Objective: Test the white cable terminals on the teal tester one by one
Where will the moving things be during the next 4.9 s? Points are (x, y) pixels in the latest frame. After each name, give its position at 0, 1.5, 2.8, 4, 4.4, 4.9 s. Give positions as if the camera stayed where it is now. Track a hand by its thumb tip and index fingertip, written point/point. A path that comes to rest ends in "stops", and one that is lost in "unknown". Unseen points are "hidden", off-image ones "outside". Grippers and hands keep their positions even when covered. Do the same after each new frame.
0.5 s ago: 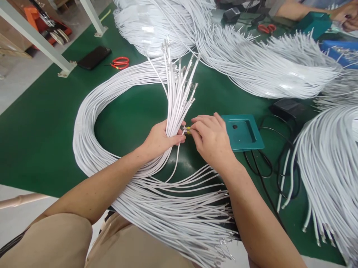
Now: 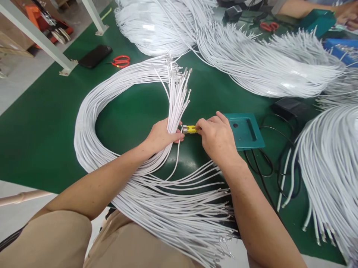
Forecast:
left hand: (184, 136)/(181, 125) (186, 141)/(184, 132) (190, 139)/(181, 135) (191, 141)/(184, 138) (190, 140)/(190, 122) (191, 143)/(195, 130)
right hand: (205, 128)/(198, 130) (186, 150)/(190, 157) (203, 121)/(199, 126) (191, 126)/(189, 131) (192, 130)/(193, 134) (188, 133)/(189, 137)

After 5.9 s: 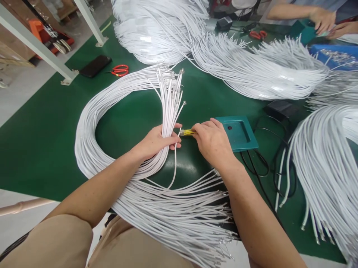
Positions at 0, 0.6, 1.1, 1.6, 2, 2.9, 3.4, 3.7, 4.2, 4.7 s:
bundle of white cables: (167, 127) (172, 126) (166, 125) (169, 127) (174, 130) (168, 126) (167, 123) (173, 125) (170, 127) (169, 126)
left hand: (181, 139)/(181, 127) (183, 140)/(180, 130) (181, 138)/(179, 127) (180, 142)/(180, 130) (186, 147)/(185, 140) (185, 143)/(174, 137) (179, 127)/(180, 134) (187, 139)/(182, 139) (188, 139)/(178, 139) (186, 137)/(175, 138)
right hand: (199, 132)/(194, 133) (200, 131)/(195, 132) (204, 129)/(203, 120) (180, 162)/(183, 171) (198, 125)/(196, 130) (187, 129)/(188, 135) (196, 127)/(203, 134) (189, 130)/(195, 137) (188, 130)/(189, 135) (189, 132)/(186, 129)

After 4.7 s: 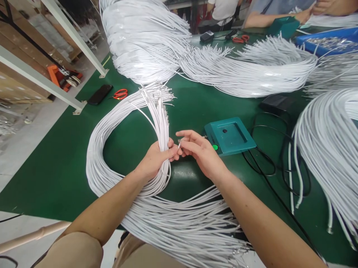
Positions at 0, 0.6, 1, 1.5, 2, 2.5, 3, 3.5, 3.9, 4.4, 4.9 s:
left hand: (180, 147)/(171, 149) (180, 151)/(177, 145) (179, 154)/(183, 140) (176, 148)/(177, 137) (176, 145)/(176, 136) (178, 145)/(175, 137) (180, 147)/(177, 139) (174, 143)/(173, 136) (173, 141)/(175, 137) (175, 143)/(174, 139) (179, 149)/(173, 145)
right hand: (181, 142)/(178, 139) (180, 143)/(178, 144) (178, 144)/(180, 148) (183, 140)/(180, 140) (191, 139)/(187, 139) (195, 140)/(192, 141) (194, 139)/(192, 134) (195, 140)/(191, 130) (173, 164)/(173, 168) (176, 176)/(188, 186) (173, 162)/(181, 173)

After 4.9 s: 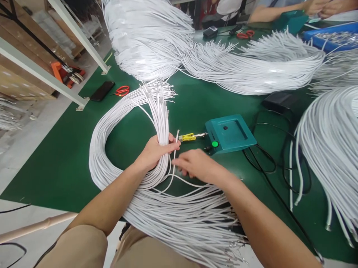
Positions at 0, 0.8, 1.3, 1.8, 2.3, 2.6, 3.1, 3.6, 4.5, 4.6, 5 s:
bundle of white cables: (163, 134) (166, 137) (167, 139) (168, 138) (169, 138) (167, 136) (166, 133) (168, 134) (164, 133) (163, 133) (166, 136)
left hand: (180, 145)/(174, 141) (182, 146)/(175, 146) (184, 149)/(177, 148) (183, 149)/(184, 133) (184, 151)/(186, 143) (181, 147)/(181, 136) (180, 144)/(179, 133) (181, 145)/(180, 143) (176, 143)/(176, 135) (177, 143)/(177, 135) (181, 148)/(181, 143)
right hand: (173, 157)/(181, 168) (186, 135)/(185, 141) (188, 133)/(186, 146) (184, 140)/(182, 143) (183, 141)/(183, 144) (187, 140)/(185, 143) (197, 136)/(194, 138) (197, 133)/(195, 132) (182, 180)/(180, 186) (177, 172)/(180, 182) (180, 140)/(183, 141)

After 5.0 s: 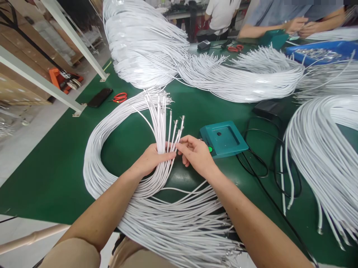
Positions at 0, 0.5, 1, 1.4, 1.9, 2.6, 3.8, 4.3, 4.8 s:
bundle of white cables: (162, 141) (155, 139) (162, 143) (163, 142) (166, 146) (162, 143) (162, 140) stops
left hand: (176, 153)/(176, 149) (172, 147)/(164, 145) (178, 155)/(172, 152) (178, 153)/(170, 151) (181, 157)/(177, 156) (178, 155)/(172, 149) (175, 150)/(173, 141) (175, 150)/(173, 135) (175, 150)/(175, 147)
right hand: (175, 145)/(178, 146) (172, 153)/(174, 155) (183, 134)/(182, 142) (176, 143)/(178, 147) (179, 138)/(178, 150) (176, 144)/(175, 146) (189, 145)/(186, 142) (182, 138)/(173, 136) (174, 141)/(171, 143)

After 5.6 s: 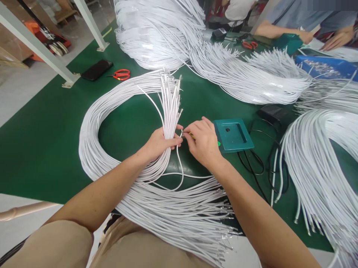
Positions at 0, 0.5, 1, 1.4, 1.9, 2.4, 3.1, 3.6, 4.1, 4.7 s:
bundle of white cables: (169, 127) (170, 128) (171, 129) (171, 129) (171, 128) (173, 129) (169, 128) (167, 136) (176, 141) (176, 140)
left hand: (183, 141)/(182, 130) (182, 141)/(180, 130) (181, 142)/(180, 132) (182, 142)/(180, 133) (180, 142)/(178, 132) (181, 143)/(179, 134) (183, 141)/(180, 135) (181, 151)/(176, 140) (188, 156)/(180, 153) (187, 159)/(183, 149)
right hand: (187, 132)/(184, 135) (198, 135)/(194, 134) (185, 131)/(184, 135) (185, 132)/(184, 135) (199, 134)/(195, 135) (206, 127)/(207, 118) (178, 178)/(176, 180) (172, 200)/(172, 197) (171, 199)/(173, 197) (169, 241)/(167, 243)

